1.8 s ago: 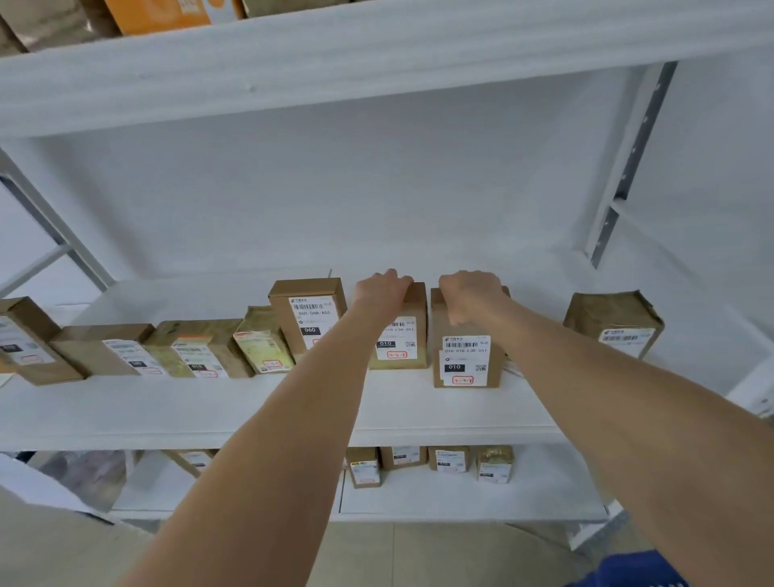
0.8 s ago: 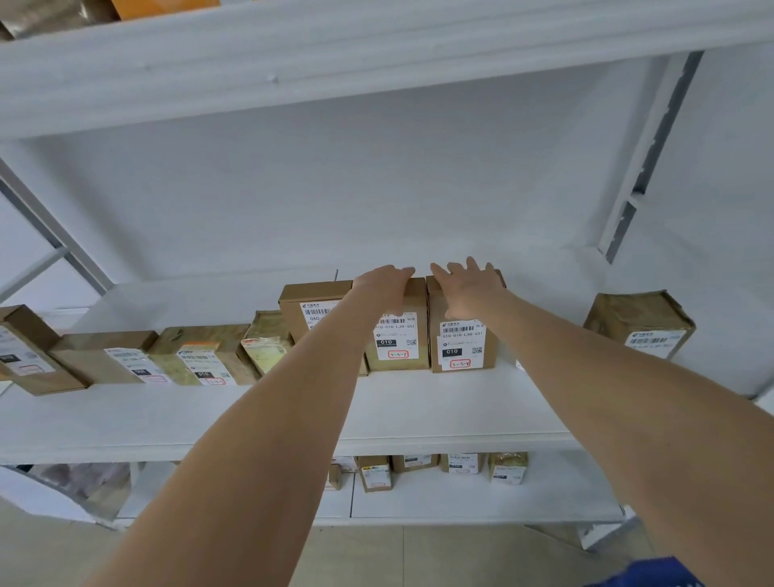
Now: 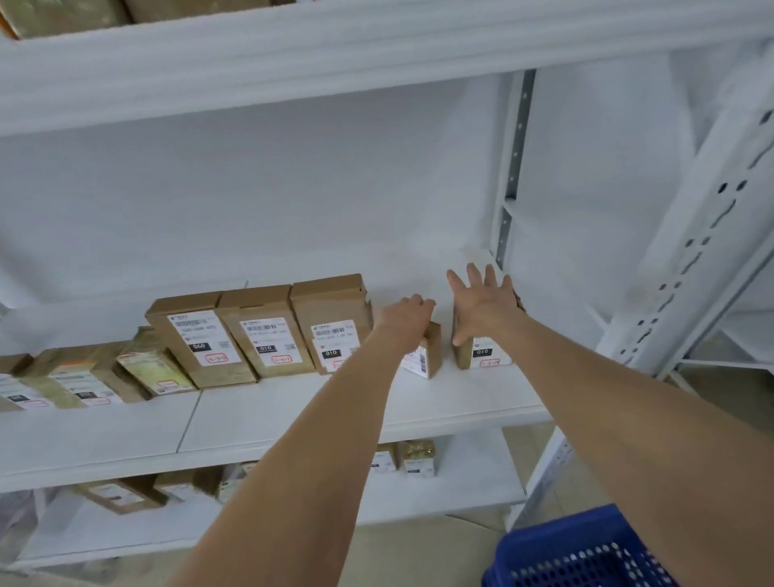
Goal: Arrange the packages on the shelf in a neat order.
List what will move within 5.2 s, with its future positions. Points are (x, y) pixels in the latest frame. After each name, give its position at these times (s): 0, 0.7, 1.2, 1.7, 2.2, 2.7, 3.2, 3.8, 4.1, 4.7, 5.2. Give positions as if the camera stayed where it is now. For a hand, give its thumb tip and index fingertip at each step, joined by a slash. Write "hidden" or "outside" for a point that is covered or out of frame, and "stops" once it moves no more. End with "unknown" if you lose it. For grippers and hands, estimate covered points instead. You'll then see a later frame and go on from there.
small box with red and white label: (422, 351) (403, 338) (403, 339) (401, 333) (393, 336) (393, 336) (393, 336) hidden hidden hidden hidden
worn brown box with 010 label: (486, 335) (445, 319) (443, 320) (446, 320) (447, 324) (447, 324) (447, 324) hidden hidden hidden hidden
large brown carton with black printing: hidden hidden hidden hidden (116, 482) (116, 482) (116, 482) (116, 482) (114, 469) (115, 476) (90, 488)
small brown box with white label: hidden hidden hidden hidden (185, 474) (185, 474) (185, 474) (185, 474) (185, 474) (165, 485) (149, 501)
left hand: (405, 330)/(425, 301) (394, 318)/(398, 300) (393, 323)/(398, 304) (385, 334)/(396, 303) (343, 390)/(351, 354) (214, 462)/(225, 415) (66, 581)/(89, 532) (97, 515)/(101, 490) (129, 475)/(108, 445) (121, 473)/(107, 454) (125, 484)/(121, 460)
right hand: (457, 343)/(452, 268) (439, 333)/(435, 286) (439, 334)/(428, 294) (437, 345)/(429, 291) (426, 384)/(409, 324) (289, 463)/(278, 394) (132, 573)/(133, 512) (146, 525)/(146, 477) (176, 504)/(176, 461) (168, 497)/(170, 461) (174, 515)/(178, 468)

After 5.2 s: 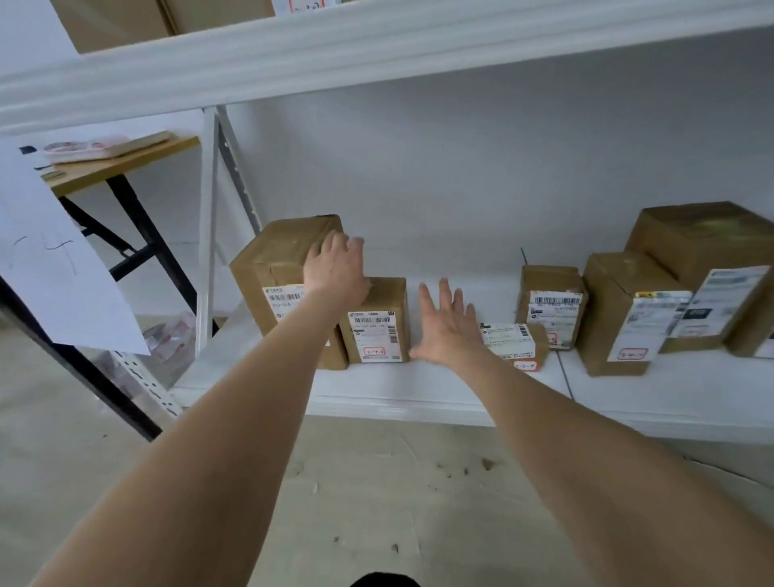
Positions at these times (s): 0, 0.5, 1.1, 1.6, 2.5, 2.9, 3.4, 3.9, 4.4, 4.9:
small brown box with large barcode label: (553, 307) (553, 307) (553, 307) (537, 299) (436, 323) (434, 325) (433, 325) (429, 315) stops
small flat taped box: (514, 346) (494, 347) (516, 366) (518, 368) (518, 368) (505, 352) (491, 342) (532, 346) stops
narrow upright box with yellow-marked label: (631, 315) (631, 315) (631, 315) (631, 315) (631, 315) (631, 315) (631, 315) (631, 315) (626, 316) (597, 313)
left hand: (360, 272)/(355, 236) (386, 304)/(385, 297) (439, 302)/(450, 280) (399, 314)/(393, 281) (411, 317)/(405, 272) (435, 318)/(459, 299) (434, 323)/(457, 298) (517, 309)/(519, 280) (640, 292)/(643, 263) (587, 285)/(602, 264)
right hand: (413, 353)/(424, 281) (491, 361)/(483, 327) (490, 377)/(497, 340) (522, 323)/(527, 286) (442, 330)/(464, 278) (515, 362)/(505, 324) (501, 352)/(493, 319) (574, 321)/(547, 280) (742, 324)/(729, 276) (657, 334)/(652, 272)

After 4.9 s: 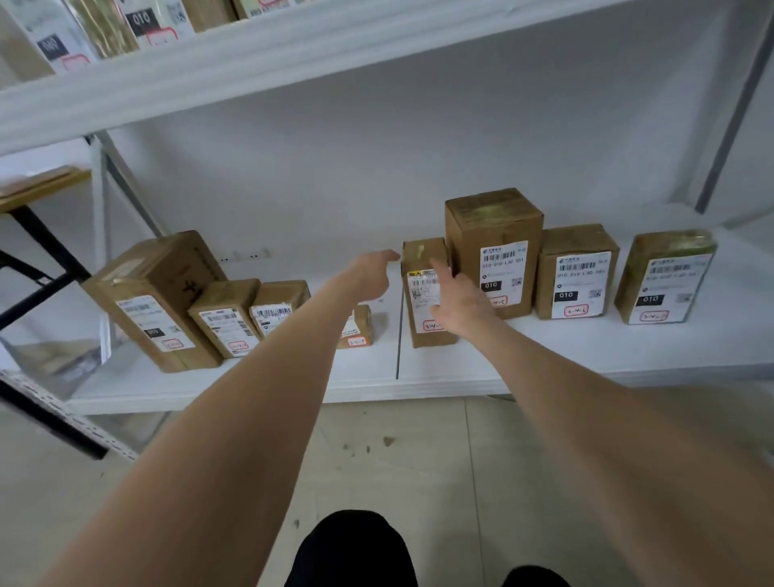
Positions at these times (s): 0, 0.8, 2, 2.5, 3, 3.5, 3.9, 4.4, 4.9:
small flat taped box: (354, 328) (354, 328) (354, 328) (354, 328) (354, 328) (354, 328) (342, 327) (351, 334) (347, 278)
narrow upright box with yellow-marked label: (428, 294) (420, 293) (403, 294) (396, 294) (387, 294) (385, 295) (387, 292) (394, 284) (392, 297)
left hand: (369, 272)/(393, 253) (389, 285)/(400, 273) (366, 281)/(379, 282) (358, 277)/(369, 270) (354, 274)/(364, 266) (357, 263)/(363, 251) (332, 323)/(337, 303) (340, 337)/(345, 320) (363, 280)/(352, 248)
right hand: (437, 307)/(434, 256) (445, 295)/(427, 252) (417, 294)/(413, 258) (391, 294)/(398, 265) (383, 298)/(378, 259) (384, 278)/(389, 264) (383, 301)/(360, 262) (386, 300)/(367, 253) (353, 289)/(367, 231)

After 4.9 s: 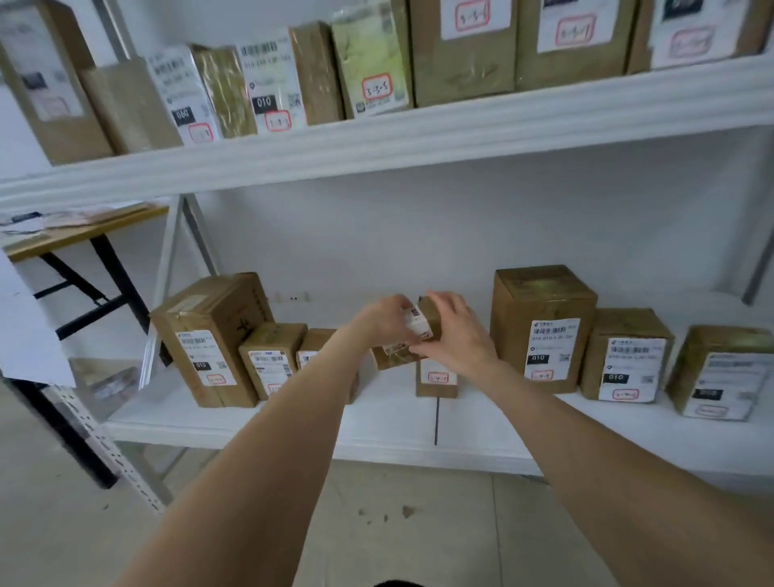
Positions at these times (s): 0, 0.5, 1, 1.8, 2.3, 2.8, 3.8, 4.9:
tall flat brown box with 060 label: (463, 42) (463, 42) (463, 42) (463, 42) (463, 42) (463, 42) (463, 42) outside
small yellow-green package: (373, 58) (373, 58) (373, 58) (373, 58) (373, 58) (373, 58) (373, 58) outside
small flat taped box: (405, 335) (457, 242) (450, 279) (431, 95) (363, 25) (355, 115) (361, 147) (361, 147)
left hand: (417, 338)/(408, 306) (438, 254)/(421, 207) (441, 276)/(424, 270) outside/(373, 11) outside (279, 33)/(297, 51) (283, 54)/(302, 36) outside
right hand: (408, 347)/(425, 291) (471, 250)/(486, 199) (465, 262)/(482, 242) outside/(488, 8) outside (367, 41)/(369, 35) (312, 61)/(344, 6) outside

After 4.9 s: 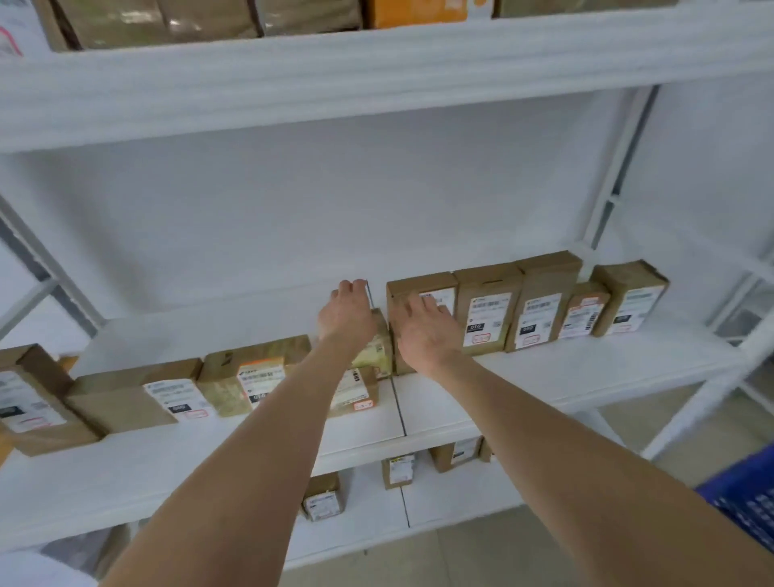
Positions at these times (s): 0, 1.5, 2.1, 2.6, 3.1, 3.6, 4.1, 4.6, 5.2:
tall flat brown box with 060 label: (422, 317) (437, 321) (438, 324) (441, 325) (445, 318) stops
small yellow-green package: (374, 346) (369, 346) (385, 343) (392, 350) (390, 346) stops
small flat taped box: (351, 392) (351, 392) (351, 392) (351, 392) (349, 391) (340, 383) (334, 373) stops
left hand: (361, 311)/(359, 281) (378, 338)/(367, 289) (380, 341)/(381, 302) (384, 364)/(375, 305) (336, 388)/(334, 361) (313, 365)/(310, 327) (284, 372)/(294, 334) (315, 356)/(322, 325) (367, 506)/(370, 478)
right hand: (405, 334)/(399, 304) (438, 306)/(430, 257) (428, 301)/(415, 275) (412, 313)/(408, 270) (388, 347)/(361, 339) (343, 374)/(339, 344) (349, 367)/(339, 355) (350, 375)/(343, 320) (418, 495)/(402, 472)

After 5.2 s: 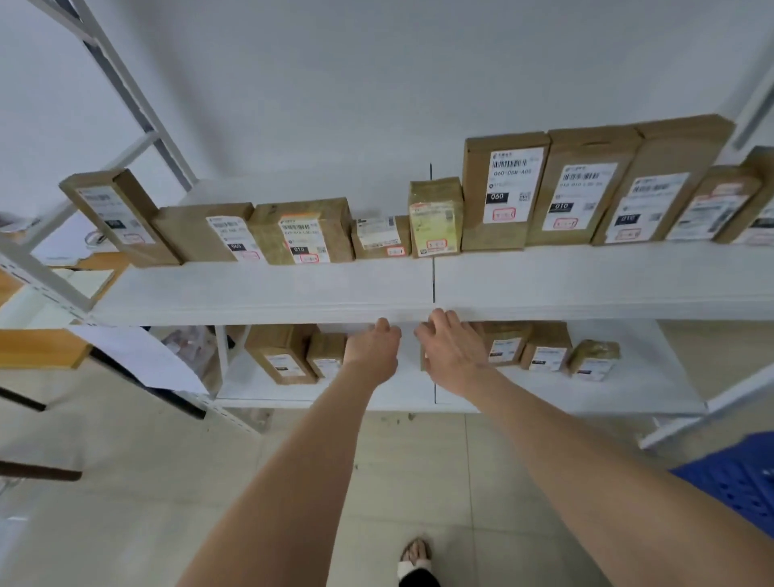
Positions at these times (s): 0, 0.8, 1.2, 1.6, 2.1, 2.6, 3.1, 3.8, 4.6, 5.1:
narrow upright box with yellow-marked label: (434, 356) (432, 354) (422, 356) (395, 365) (395, 368) (412, 375) stops
large upright taped carton: (503, 343) (503, 343) (503, 343) (503, 343) (503, 343) (503, 343) (500, 351) (471, 352) (437, 357) (436, 356)
medium brown box with 010 label: (547, 347) (547, 347) (547, 347) (547, 347) (547, 347) (547, 347) (547, 347) (544, 355) (477, 358) (479, 353)
left hand: (383, 349)/(391, 330) (360, 365)/(366, 347) (360, 365)/(366, 347) (359, 363)/(361, 348) (360, 358)/(364, 339) (410, 361)/(411, 347) (473, 341)/(475, 320) (502, 342)/(489, 310) (459, 339)/(448, 318) (522, 353)/(524, 332)
right hand: (430, 348)/(420, 328) (423, 362)/(425, 328) (421, 355)/(415, 331) (401, 360)/(388, 339) (403, 361)/(393, 335) (447, 374)/(437, 349) (497, 343)/(509, 313) (531, 353)/(539, 326) (478, 354)/(468, 338) (538, 362)/(545, 334)

